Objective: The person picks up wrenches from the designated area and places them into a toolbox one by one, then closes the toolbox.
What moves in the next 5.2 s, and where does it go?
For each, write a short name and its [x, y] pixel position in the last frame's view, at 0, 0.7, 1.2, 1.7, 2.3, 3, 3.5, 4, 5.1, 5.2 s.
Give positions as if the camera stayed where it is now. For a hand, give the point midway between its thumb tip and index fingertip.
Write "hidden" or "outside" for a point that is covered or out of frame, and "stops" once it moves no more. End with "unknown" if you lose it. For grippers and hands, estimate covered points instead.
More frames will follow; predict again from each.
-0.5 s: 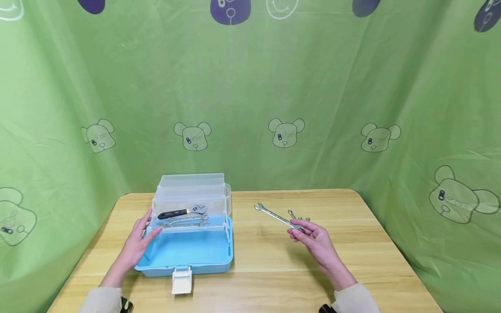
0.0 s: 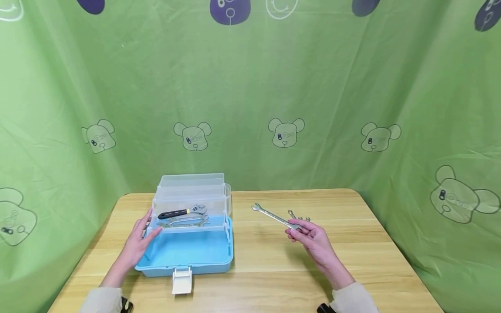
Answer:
large silver wrench: [278, 218] [242, 218] [218, 209] [203, 207] [196, 205] [189, 206] [184, 205] stops
right hand: [300, 226] [265, 221] [239, 211] [220, 207] [218, 205] [217, 206] [219, 206] [219, 207] [314, 226] [318, 228]

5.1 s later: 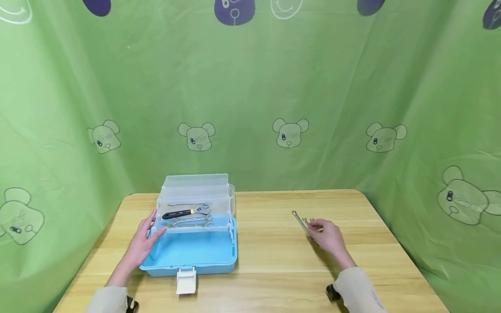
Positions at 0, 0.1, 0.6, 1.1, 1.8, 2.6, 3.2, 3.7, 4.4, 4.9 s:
small silver wrench: [308, 226] [308, 226] [309, 229] [309, 231] [312, 225] [301, 211] [288, 205] [261, 197] [221, 196] [218, 193]
right hand: [318, 227] [323, 229] [324, 234] [325, 236] [327, 221] [319, 211] [305, 204] [280, 196] [238, 193] [231, 191]

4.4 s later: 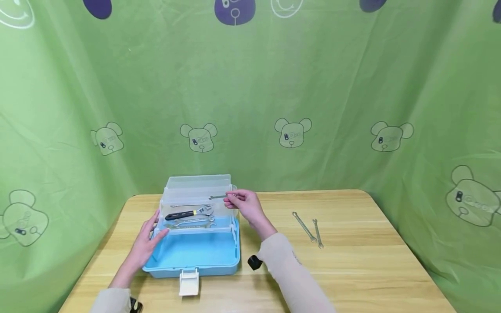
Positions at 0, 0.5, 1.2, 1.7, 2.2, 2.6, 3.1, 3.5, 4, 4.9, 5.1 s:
small silver wrench: [223, 197] [220, 194] [214, 193] stops
long slim silver wrench: [305, 226] [305, 226] [305, 226] [305, 226] [305, 226] [305, 226] [305, 226] [303, 224] [299, 227] [295, 218] [293, 216]
right hand: [240, 194] [234, 192] [231, 191] [235, 189] [237, 187] [285, 197] [322, 231] [321, 235] [320, 235] [313, 217] [310, 214]

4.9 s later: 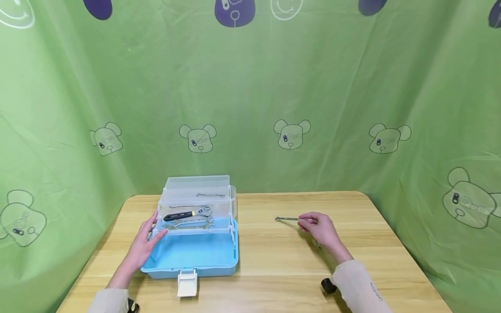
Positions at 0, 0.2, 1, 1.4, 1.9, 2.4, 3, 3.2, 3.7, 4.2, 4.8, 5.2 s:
long slim silver wrench: [294, 219] [291, 217] [249, 194] [227, 195] [216, 197] [208, 198] [204, 200] stops
short silver wrench: [319, 245] [319, 245] [319, 245] [319, 245] [319, 245] [319, 245] [319, 245] [319, 245] [319, 245] [319, 245] [319, 245] [319, 231]
right hand: [311, 218] [309, 215] [274, 196] [251, 193] [239, 193] [232, 195] [231, 195] [232, 195] [237, 195] [274, 207] [326, 230] [329, 238]

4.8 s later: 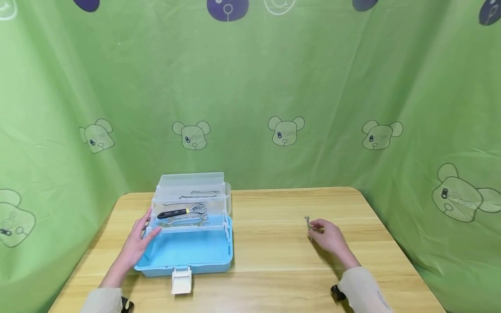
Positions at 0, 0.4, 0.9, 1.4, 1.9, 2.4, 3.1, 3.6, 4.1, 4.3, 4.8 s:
short silver wrench: [309, 227] [310, 228] [304, 229] [301, 230] [297, 231] [294, 227] [291, 223] [286, 213] [283, 205] [282, 204] [276, 201]
right hand: [320, 226] [322, 234] [321, 236] [321, 239] [316, 233] [314, 224] [313, 221] [310, 214] [309, 207] [308, 206] [303, 203]

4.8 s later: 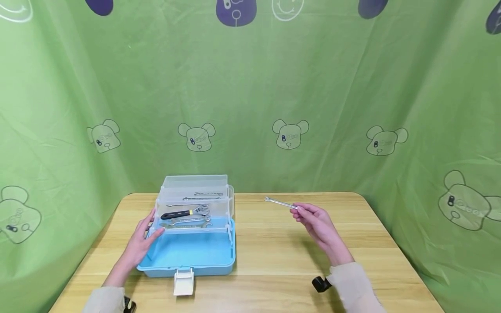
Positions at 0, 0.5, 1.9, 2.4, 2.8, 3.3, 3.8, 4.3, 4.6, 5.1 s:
short silver wrench: [281, 203] [274, 201] [233, 190] [218, 188] [210, 188] [209, 193] [207, 195] stops
right hand: [307, 206] [299, 204] [257, 191] [243, 188] [233, 187] [230, 190] stops

